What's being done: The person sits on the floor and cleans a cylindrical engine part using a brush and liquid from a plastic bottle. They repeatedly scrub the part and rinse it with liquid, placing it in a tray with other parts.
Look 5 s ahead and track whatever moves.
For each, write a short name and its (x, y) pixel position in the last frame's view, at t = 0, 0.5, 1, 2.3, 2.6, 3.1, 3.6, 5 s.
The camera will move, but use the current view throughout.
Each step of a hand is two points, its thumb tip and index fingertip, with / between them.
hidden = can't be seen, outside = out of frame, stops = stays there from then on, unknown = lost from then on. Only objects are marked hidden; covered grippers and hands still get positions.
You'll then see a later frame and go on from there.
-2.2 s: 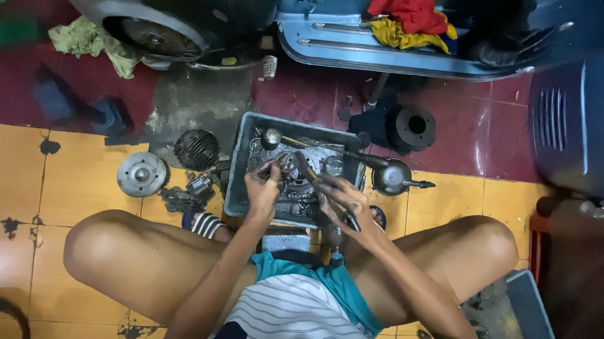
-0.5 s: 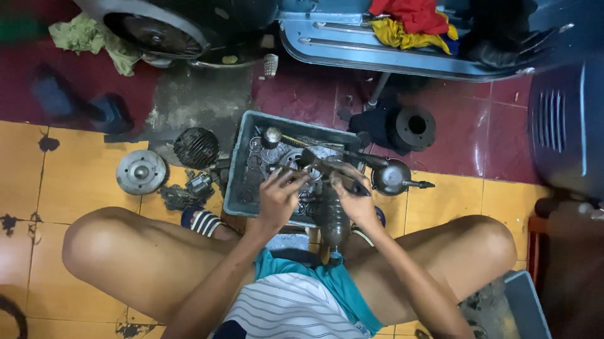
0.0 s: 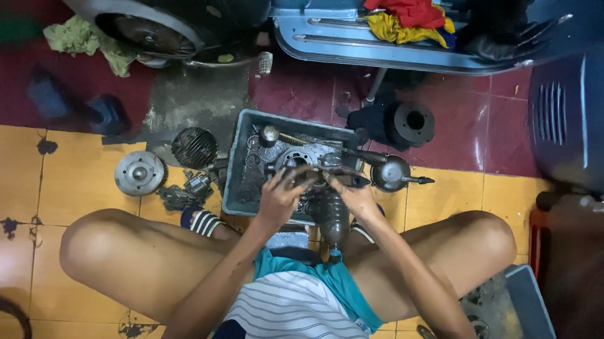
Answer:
black-handled cleaning brush: (340, 176) (344, 182) (347, 166) (338, 186) (341, 183) (333, 189) (346, 181) (336, 184)
small cylindrical metal engine part: (308, 177) (314, 175) (299, 167) (287, 166) (288, 164) (287, 164) (294, 164) (285, 160)
left hand: (304, 181)/(310, 183) (318, 188)/(312, 166) (294, 183)/(290, 168) (286, 160)/(292, 178) (288, 165)/(292, 173) (286, 167)/(296, 166) (291, 163)/(298, 175) (282, 175)/(281, 166)
right hand: (326, 178)/(330, 175) (327, 179)/(329, 180) (336, 154)/(349, 157) (326, 193)/(328, 187) (329, 190)/(334, 184) (326, 196)/(329, 188) (335, 182)/(336, 175) (334, 188)/(337, 180)

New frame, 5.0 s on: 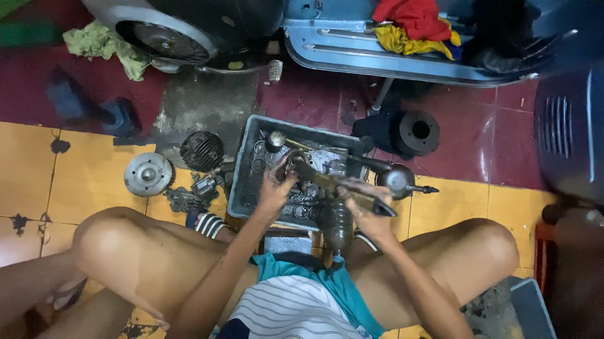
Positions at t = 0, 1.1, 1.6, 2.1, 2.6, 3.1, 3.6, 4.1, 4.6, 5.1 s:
black-handled cleaning brush: (342, 188) (339, 192) (343, 190) (355, 181) (341, 186) (351, 183) (342, 192) (347, 185) (350, 175) (317, 171)
small cylindrical metal engine part: (292, 165) (298, 172) (300, 176) (299, 167) (293, 168) (296, 170) (296, 174) (296, 169) (295, 168) (297, 178)
left hand: (289, 179)/(288, 171) (305, 171)/(308, 171) (283, 172)/(293, 178) (297, 182)/(291, 169) (297, 181)/(292, 160) (294, 188)/(292, 170) (290, 178)/(294, 177) (293, 186)/(291, 172) (291, 179)/(290, 175) (283, 181)/(286, 186)
right hand: (340, 193)/(343, 185) (330, 191)/(334, 188) (338, 189)/(342, 188) (338, 187)/(348, 179) (342, 193)/(342, 184) (342, 187)/(345, 180) (335, 200)/(336, 193) (340, 185)/(344, 183) (338, 186)/(333, 174) (324, 194)/(309, 171)

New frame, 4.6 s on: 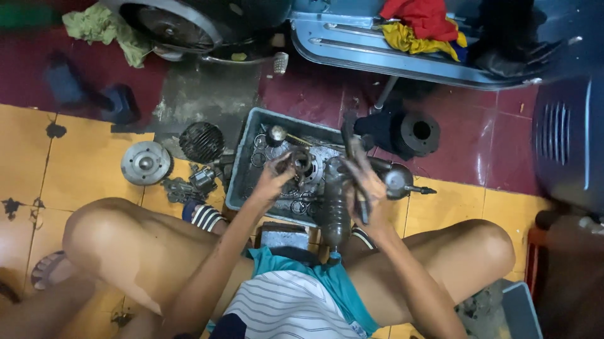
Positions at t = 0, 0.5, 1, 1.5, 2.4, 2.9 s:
black-handled cleaning brush: (356, 169) (319, 166) (304, 174) (276, 180) (307, 172) (313, 171)
small cylindrical metal engine part: (298, 161) (299, 171) (287, 182) (263, 189) (271, 176) (292, 163)
left hand: (293, 172)/(292, 168) (285, 174)/(288, 179) (271, 182)/(270, 179) (268, 193)/(261, 188) (269, 160)/(273, 159) (278, 143)/(292, 142)
right hand: (342, 180)/(338, 168) (325, 188)/(312, 165) (310, 191)/(299, 170) (276, 192)/(274, 187) (303, 169)/(304, 155) (307, 184)/(301, 174)

